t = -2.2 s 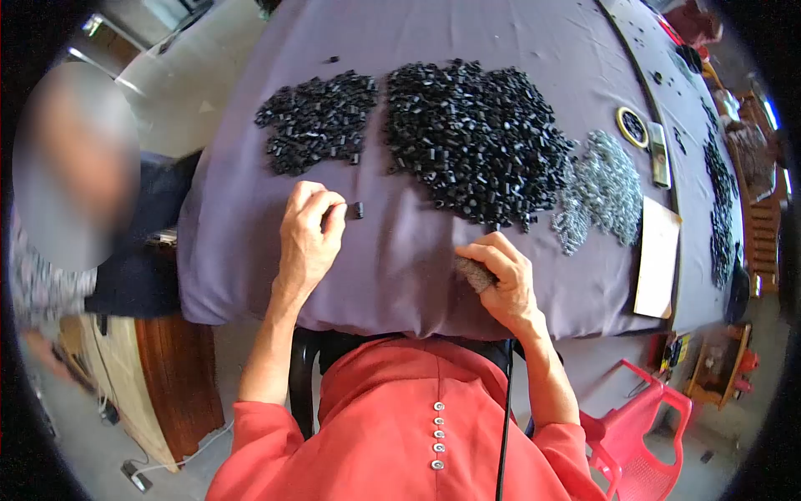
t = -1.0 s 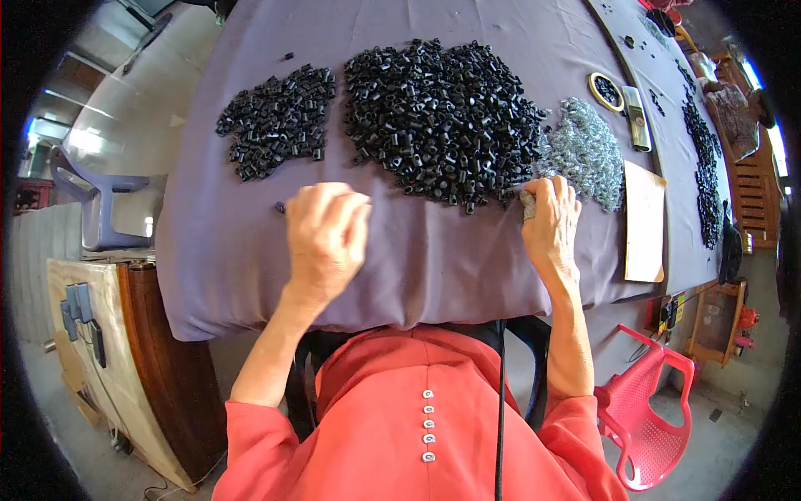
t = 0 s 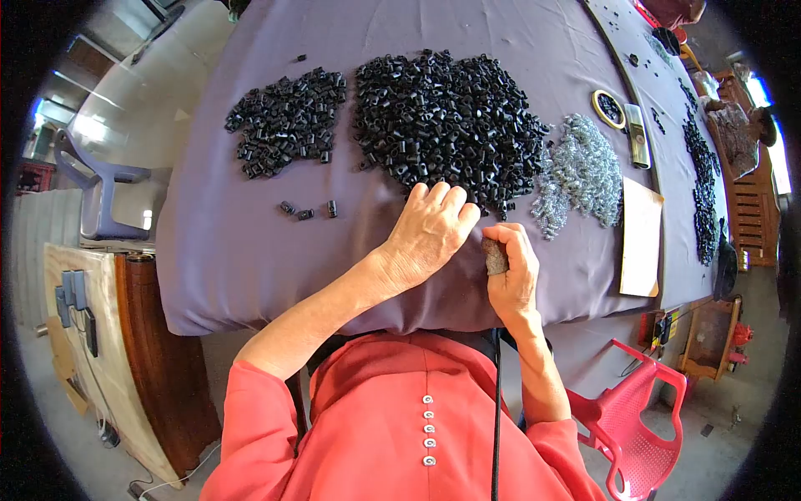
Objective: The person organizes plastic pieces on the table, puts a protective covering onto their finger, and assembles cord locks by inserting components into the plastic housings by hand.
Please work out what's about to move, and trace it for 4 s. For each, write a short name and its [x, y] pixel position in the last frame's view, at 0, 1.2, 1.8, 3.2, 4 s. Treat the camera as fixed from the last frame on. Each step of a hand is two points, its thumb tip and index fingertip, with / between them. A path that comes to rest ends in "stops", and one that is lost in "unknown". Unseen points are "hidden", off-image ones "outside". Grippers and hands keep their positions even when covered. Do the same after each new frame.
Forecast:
small black cord lock plunger: hidden [438, 173] [442, 177] [427, 155] [450, 180]
left hand: [458, 223]/[459, 220] [438, 182]/[441, 168] [438, 188]/[450, 175] [428, 162]/[433, 151] [445, 180]/[455, 172]
right hand: [500, 258]/[492, 234] [465, 195]/[452, 169] [447, 177]/[449, 164] [472, 74]/[464, 68] [461, 183]/[461, 177]

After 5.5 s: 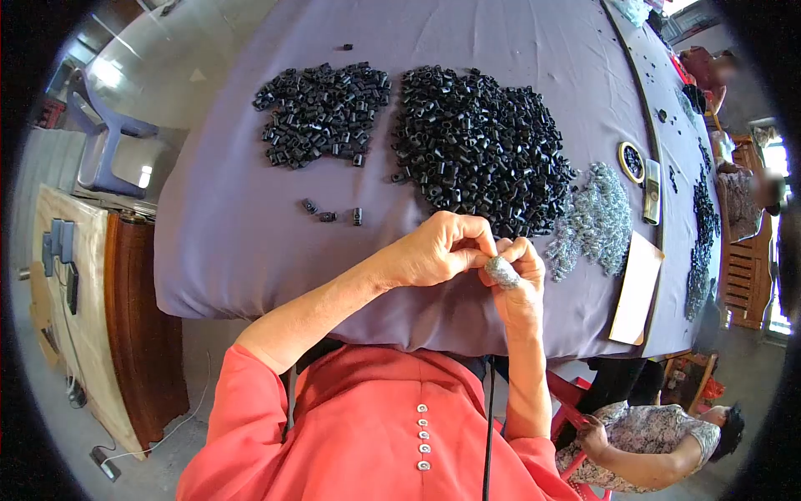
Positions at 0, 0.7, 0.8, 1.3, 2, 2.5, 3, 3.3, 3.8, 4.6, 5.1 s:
black cord lock housing: hidden [497, 247] [497, 253] [460, 296] hidden hidden [460, 335] [459, 334] hidden hidden hidden
left hand: [490, 264]/[492, 260] [488, 249]/[484, 232] [488, 247]/[480, 232] [488, 240]/[485, 234] [478, 251]/[476, 250] [471, 315]/[479, 306] [456, 327]/[461, 324] [459, 334]/[459, 337] [455, 329]/[455, 331] [336, 224]/[319, 220] [374, 201]/[361, 186]
right hand: [495, 263]/[507, 266] [478, 255]/[488, 228] [473, 257]/[483, 229] [528, 230]/[514, 216] [461, 303]/[476, 301] [481, 303]/[487, 306] [453, 351]/[462, 324] [459, 345]/[463, 326] [451, 343]/[454, 321] [538, 286]/[542, 281] [627, 263]/[634, 248]

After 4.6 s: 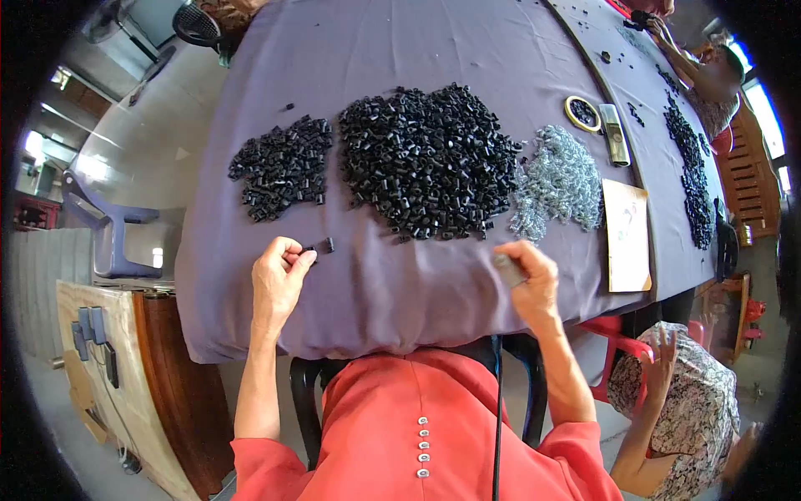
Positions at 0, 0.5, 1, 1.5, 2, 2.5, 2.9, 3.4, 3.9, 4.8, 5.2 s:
left hand: [312, 255]/[298, 255] [331, 228]/[317, 220] [365, 244]/[359, 243] [375, 246]/[371, 245] [373, 248]/[370, 246] [376, 171]/[372, 169] [399, 129]/[389, 124] [376, 152]/[373, 149] [385, 188]/[379, 177] [404, 221]/[405, 212] [406, 225]/[410, 219]
right hand: [497, 259]/[499, 254] [585, 210]/[586, 193] [539, 244]/[539, 234] [508, 226]/[498, 212] [503, 222]/[499, 211] [502, 227]/[503, 218] [481, 265]/[477, 248] [479, 260]/[475, 243] [476, 260]/[471, 245] [432, 243]/[424, 223] [427, 241]/[420, 224]

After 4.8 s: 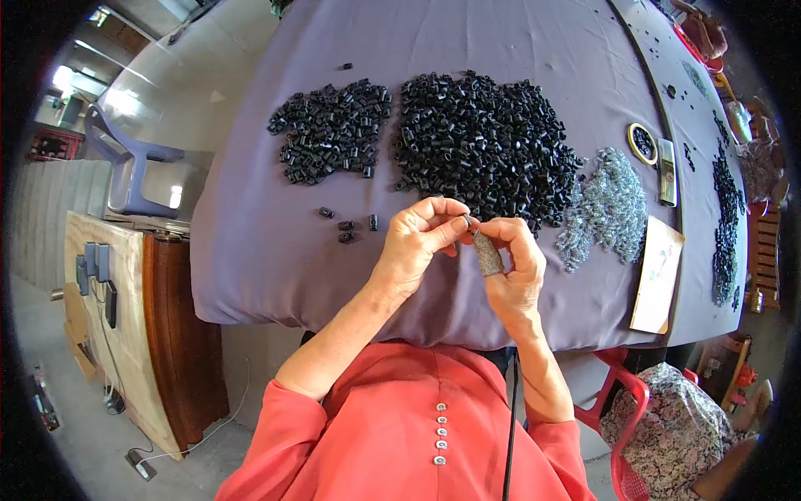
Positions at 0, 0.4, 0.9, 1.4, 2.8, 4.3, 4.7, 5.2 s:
small black cord lock plunger: [466, 219] [474, 223] [469, 188] [441, 166] [442, 165] [463, 186] stops
left hand: [462, 219]/[464, 209] [464, 224]/[468, 218] [458, 180]/[463, 179] [431, 160]/[437, 160] [432, 159]/[438, 160] [457, 184]/[459, 181] stops
right hand: [485, 248]/[484, 228] [480, 245]/[480, 227] [497, 192]/[503, 180] [473, 108]/[472, 101] [476, 91]/[465, 78] [474, 188]/[473, 173] [472, 192]/[473, 190] [476, 193]/[482, 190]

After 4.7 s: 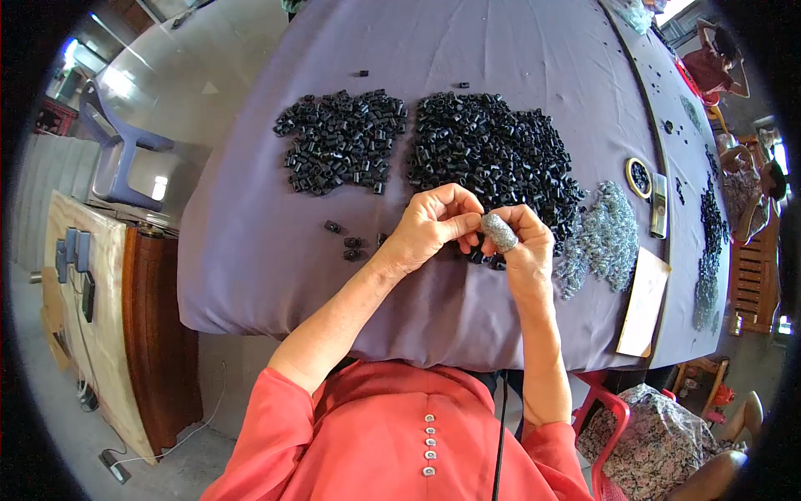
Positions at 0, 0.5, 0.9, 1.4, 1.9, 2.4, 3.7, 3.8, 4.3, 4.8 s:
black cord lock housing: [487, 215] [488, 221] [489, 232] [495, 247] [498, 255] [503, 259] [500, 289] [495, 280] hidden hidden
left hand: [479, 216]/[480, 212] [480, 216]/[479, 213] [483, 225]/[484, 224] [493, 243]/[493, 244] [498, 252]/[497, 250] [498, 257]/[498, 252] [502, 281]/[501, 281] [495, 278]/[492, 277] [409, 256]/[412, 255] [400, 251]/[408, 247]
right hand: [489, 221]/[489, 218] [493, 222]/[498, 219] [489, 230]/[498, 232] [497, 255]/[507, 255] [488, 263]/[507, 263] [490, 267]/[503, 254] [524, 312]/[534, 298] [552, 309]/[558, 298] [561, 285]/[564, 278] [562, 293]/[562, 278]

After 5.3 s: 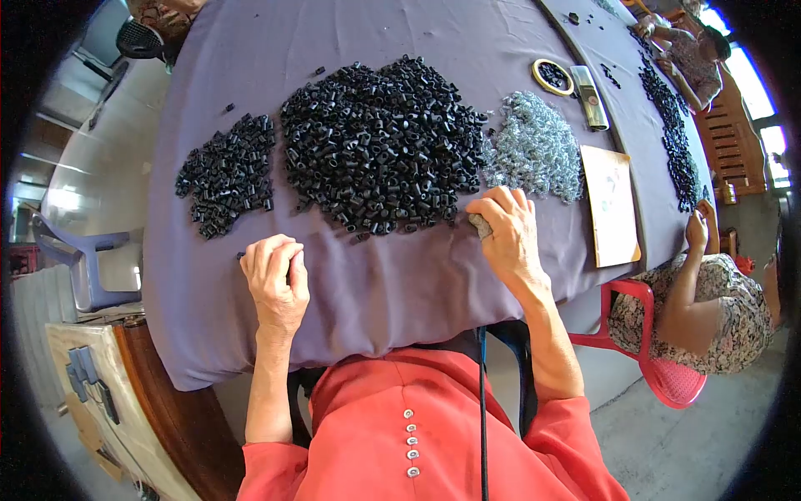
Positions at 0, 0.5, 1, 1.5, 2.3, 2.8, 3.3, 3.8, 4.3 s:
small metal spring: hidden [470, 229] [471, 247] [468, 235] [470, 226] [473, 226] [470, 225] [462, 224] [468, 230]
left hand: [298, 254]/[298, 249] [400, 266]/[404, 257] [464, 253]/[468, 245] [463, 234]/[462, 240] [464, 220]/[463, 239] [469, 220]/[471, 241] [464, 222]/[466, 240] [455, 218]/[458, 238] [467, 235]/[462, 236]
right hand: [489, 225]/[473, 210] [465, 243]/[470, 224] [477, 253]/[478, 240] [471, 245]/[476, 228] [475, 249]/[475, 229] [477, 238]/[481, 231] [474, 233]/[477, 220] [470, 237]/[469, 226] [476, 232]/[475, 222]

